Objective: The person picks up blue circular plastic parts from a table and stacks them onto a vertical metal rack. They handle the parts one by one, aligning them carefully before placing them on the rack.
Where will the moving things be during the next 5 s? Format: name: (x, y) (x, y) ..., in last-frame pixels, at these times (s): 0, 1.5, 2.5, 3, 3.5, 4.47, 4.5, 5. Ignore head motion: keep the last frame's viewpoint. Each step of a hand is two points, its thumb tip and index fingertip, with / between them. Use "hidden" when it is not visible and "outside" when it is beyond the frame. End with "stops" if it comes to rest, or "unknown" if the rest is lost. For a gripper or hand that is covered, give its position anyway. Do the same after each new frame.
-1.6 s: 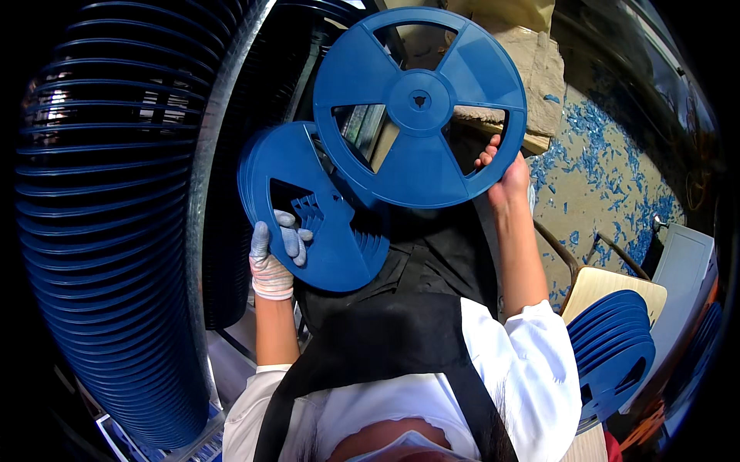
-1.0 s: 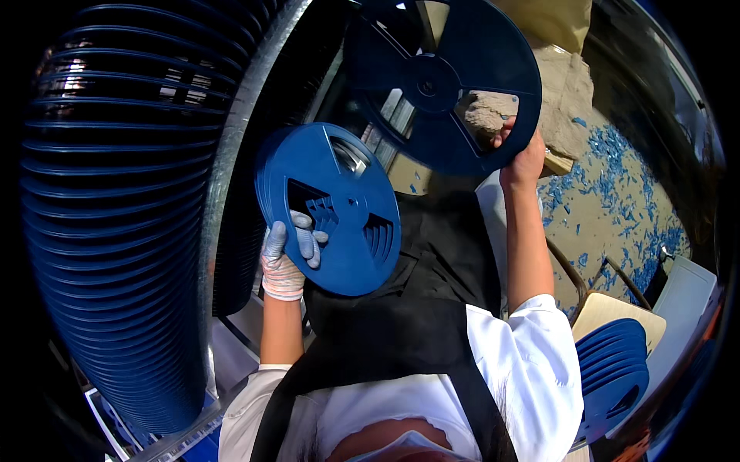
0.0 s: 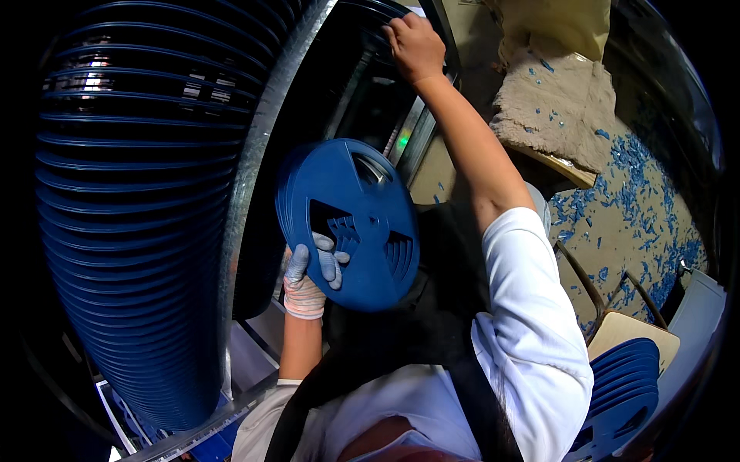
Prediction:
blue plastic reel: hidden (384, 203) (367, 225) (365, 225) (370, 224) (457, 100) (454, 93) (386, 40)
blue plastic reel: (349, 225) (336, 217) (341, 230) (339, 232) (332, 228) (338, 239) stops
left hand: (298, 245)/(324, 244) (290, 231)/(312, 217) (291, 242)/(315, 229) (285, 243)/(308, 229) (268, 229)/(301, 217) (269, 246)/(300, 245) (269, 247)/(300, 244) (269, 252)/(300, 252)
right hand: (388, 24)/(393, 24) (452, 280)/(453, 253) (374, 243)/(365, 235) (470, 198)/(455, 212) (437, 294)/(436, 264) (543, 123)/(519, 127) (532, 117)/(509, 122) (408, 35)/(406, 43)

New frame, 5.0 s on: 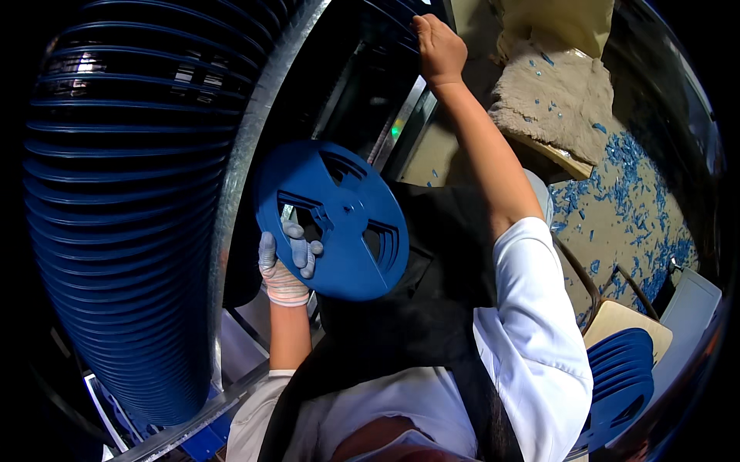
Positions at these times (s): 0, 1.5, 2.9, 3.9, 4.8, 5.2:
blue plastic reel: hidden (362, 175) (470, 118) (390, 23) (395, 24) hidden
blue plastic reel: (333, 219) (337, 188) (338, 204) (333, 208) (342, 196) (367, 171)
left hand: (263, 231)/(295, 230) (273, 207)/(296, 197) (272, 221)/(305, 215) (275, 230)/(302, 223) (273, 222)/(302, 212) (279, 207)/(302, 194)
right hand: (417, 18)/(413, 26) (454, 218)/(443, 212) (548, 156)/(538, 145) (404, 36)/(403, 28) (411, 227)/(401, 196) (441, 231)/(426, 214)

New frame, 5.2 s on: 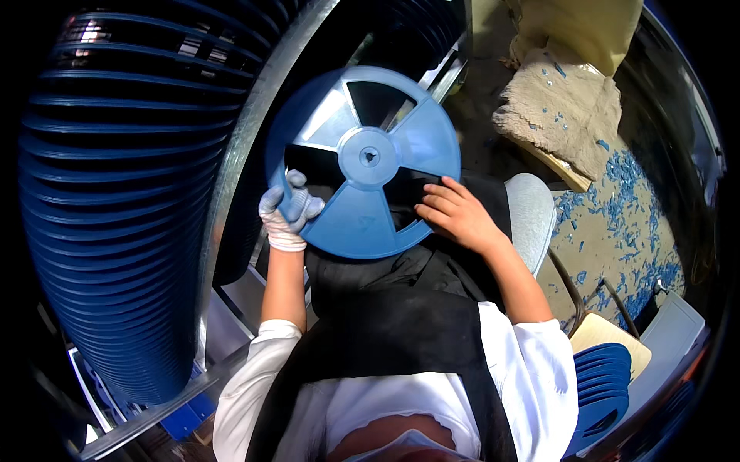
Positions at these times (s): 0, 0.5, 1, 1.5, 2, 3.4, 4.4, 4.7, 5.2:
blue plastic reel: (368, 159) (387, 155) (378, 173) (384, 164) (388, 166) (433, 142) (414, 185) (414, 189) (414, 176)
left hand: (276, 188)/(301, 177) (304, 183)/(324, 170) (296, 203)/(318, 190) (299, 191)/(317, 173) (303, 176)/(325, 159) (311, 181)/(305, 156) (339, 221)/(336, 188) (341, 219)/(340, 189) (324, 192)/(323, 175)
right hand: (435, 225)/(422, 208) (447, 243)/(441, 214) (391, 148)/(394, 139) (512, 172)/(528, 154) (436, 251)/(432, 229) (522, 169)/(510, 169) (427, 158)/(427, 158) (434, 157)/(435, 155) (543, 176)/(536, 164)

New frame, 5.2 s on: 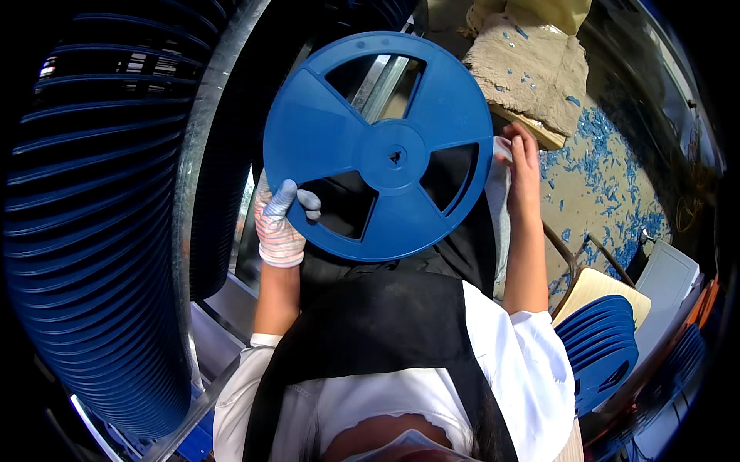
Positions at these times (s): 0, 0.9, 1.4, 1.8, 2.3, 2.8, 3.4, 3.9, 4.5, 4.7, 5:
blue plastic reel: (384, 150) (369, 15) outside outside hidden hidden hidden hidden hidden hidden hidden
left hand: (291, 180)/(287, 163) (298, 198)/(279, 176) (297, 198)/(285, 177) (297, 199)/(285, 180) (297, 198)/(284, 179) (267, 62)/(242, 41) (257, 47)/(241, 26) (245, 43)/(231, 23) (246, 46)/(239, 25) (241, 43)/(235, 25) (241, 35)/(240, 27)
right hand: (518, 136)/(508, 125) (427, 29)/(414, 37) outside (369, 5)/outside (375, 0)/outside (412, 105)/(411, 89) (432, 108)/(432, 95) stops

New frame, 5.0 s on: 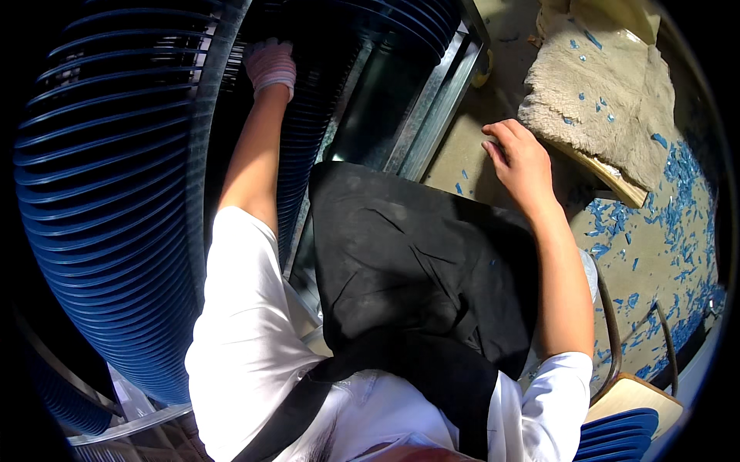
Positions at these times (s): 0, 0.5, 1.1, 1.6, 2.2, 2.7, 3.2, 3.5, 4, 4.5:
left hand: (283, 57)/(281, 47) (272, 56)/(270, 48) (318, 70)/(321, 61) (319, 71)/(321, 65) (273, 81)/(269, 68) (301, 71)/(305, 59) (286, 60)/(287, 56) (282, 72)/(280, 64) (333, 83)/(324, 70) (309, 65)/(303, 64)
right hand: (488, 144)/(489, 131) (482, 142)/(483, 129) (479, 141)/(481, 131) (477, 145)/(478, 134) (472, 141)/(474, 131) (467, 145)/(469, 135) stops

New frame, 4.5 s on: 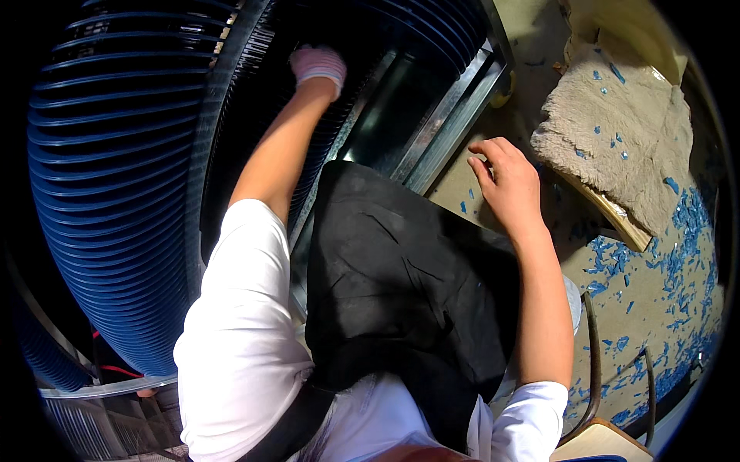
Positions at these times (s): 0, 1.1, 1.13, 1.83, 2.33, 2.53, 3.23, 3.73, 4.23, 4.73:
left hand: (330, 64)/(324, 63) (363, 101)/(355, 71) (360, 95)/(352, 64) (347, 79)/(340, 48) (370, 83)/(366, 53) (437, 136)/(449, 99) (460, 157)/(473, 135) (461, 158)/(474, 140) stops
right hand: (473, 161)/(478, 152) (477, 164)/(481, 155) (477, 164)/(481, 156) (504, 167)/(509, 160) (495, 157)/(502, 150) (500, 170)/(505, 159) outside (552, 456)/outside outside outside

